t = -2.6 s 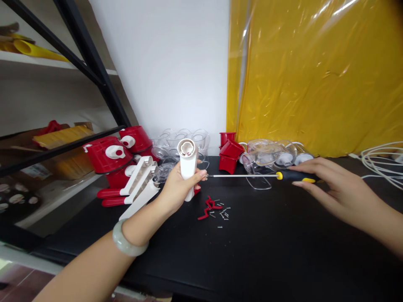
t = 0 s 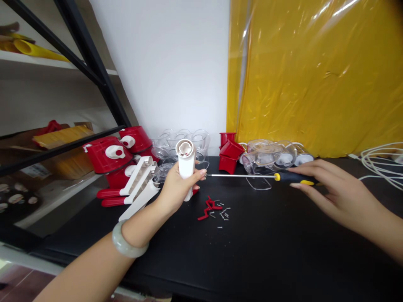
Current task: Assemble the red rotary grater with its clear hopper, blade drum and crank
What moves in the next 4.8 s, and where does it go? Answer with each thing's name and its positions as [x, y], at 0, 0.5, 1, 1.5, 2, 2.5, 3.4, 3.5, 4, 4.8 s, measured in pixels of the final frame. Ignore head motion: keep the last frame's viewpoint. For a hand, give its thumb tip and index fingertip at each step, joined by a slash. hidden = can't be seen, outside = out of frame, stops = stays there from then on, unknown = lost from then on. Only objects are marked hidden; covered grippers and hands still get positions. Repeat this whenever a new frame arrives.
white crank with red knob: [186, 166] [187, 166] [187, 166] [187, 166] [182, 161] [189, 156] [193, 159] stops
black and yellow screwdriver: [277, 176] [277, 177] [277, 177] [277, 177] [282, 171] [284, 168] [278, 170] stops
small metal screw: [205, 174] [206, 175] [206, 176] [206, 176] [208, 168] [207, 153] [206, 156] stops
left hand: [207, 172]/[197, 163] [207, 172]/[197, 164] [207, 173]/[197, 164] [207, 172]/[197, 164] [195, 160]/[190, 161] [197, 167]/[194, 165] [201, 172]/[198, 169] stops
right hand: [297, 187]/[291, 173] [297, 186]/[292, 174] [297, 185]/[293, 173] [298, 185]/[293, 173] [305, 181]/[298, 169] [306, 181]/[299, 168] [299, 185]/[292, 171] stops

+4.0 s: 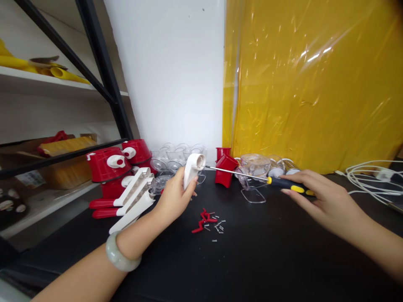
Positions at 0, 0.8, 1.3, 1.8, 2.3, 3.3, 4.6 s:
white crank with red knob: [191, 169] [192, 170] [192, 170] [192, 170] [191, 171] [193, 173] [194, 177]
left hand: [198, 181]/[195, 179] [196, 180]/[194, 173] [195, 180]/[192, 175] [194, 180]/[191, 176] [196, 181]/[193, 180] [197, 183]/[194, 184] [198, 186]/[196, 187]
right hand: [289, 194]/[281, 181] [287, 194]/[280, 182] [286, 195]/[279, 184] [291, 182]/[284, 178] [295, 177]/[288, 174] [300, 171]/[288, 174] [295, 184]/[292, 187]

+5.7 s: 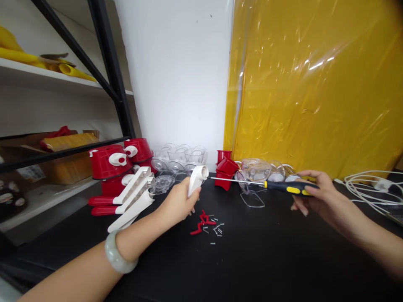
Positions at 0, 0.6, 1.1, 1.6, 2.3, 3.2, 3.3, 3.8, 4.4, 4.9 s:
right hand: [303, 182]/[298, 179] [297, 187]/[292, 188] [298, 188]/[294, 187] [300, 186]/[295, 186] [307, 176]/[301, 191] [297, 183]/[296, 189] [301, 182]/[295, 186] [298, 186]/[294, 183] [293, 191]/[289, 184] [293, 191]/[293, 192]

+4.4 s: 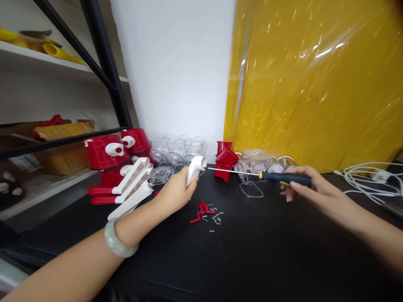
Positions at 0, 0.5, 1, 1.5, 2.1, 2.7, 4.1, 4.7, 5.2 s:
right hand: [292, 181]/[289, 174] [292, 181]/[292, 181] [289, 184]/[289, 188] [288, 181]/[291, 195] [288, 181]/[285, 187] [289, 180]/[285, 177] [287, 181]/[293, 193] [288, 181]/[291, 193] [283, 185]/[289, 193]

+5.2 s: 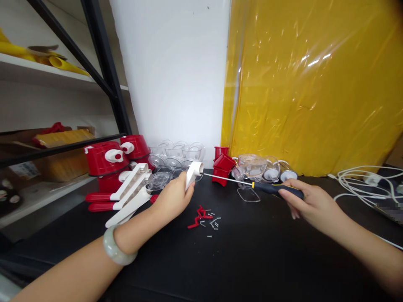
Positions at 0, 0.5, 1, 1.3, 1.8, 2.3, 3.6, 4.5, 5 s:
white crank with red knob: [192, 174] [191, 172] [192, 174] [193, 175] [193, 175] [193, 174] [198, 178] [208, 194] [206, 191]
black and yellow screwdriver: [253, 185] [253, 183] [254, 182] [255, 184] [255, 185] [256, 183] [275, 206] [279, 194] [284, 191]
small metal screw: [209, 237] [209, 237] [209, 237] [209, 237] [209, 237] [209, 237] [209, 237] [213, 212] [213, 207]
left hand: [192, 183]/[189, 184] [192, 183]/[189, 183] [193, 184]/[190, 184] [194, 185]/[190, 186] [193, 185]/[190, 186] [193, 184]/[190, 185] [202, 190]/[198, 187] [216, 225]/[212, 199] [214, 216]/[211, 197]
right hand: [277, 190]/[283, 197] [278, 190]/[281, 191] [278, 192]/[279, 187] [280, 184]/[279, 191] [281, 183]/[288, 201] [281, 187]/[287, 194] [291, 184]/[293, 193] [301, 176]/[306, 188] [307, 177]/[311, 188]

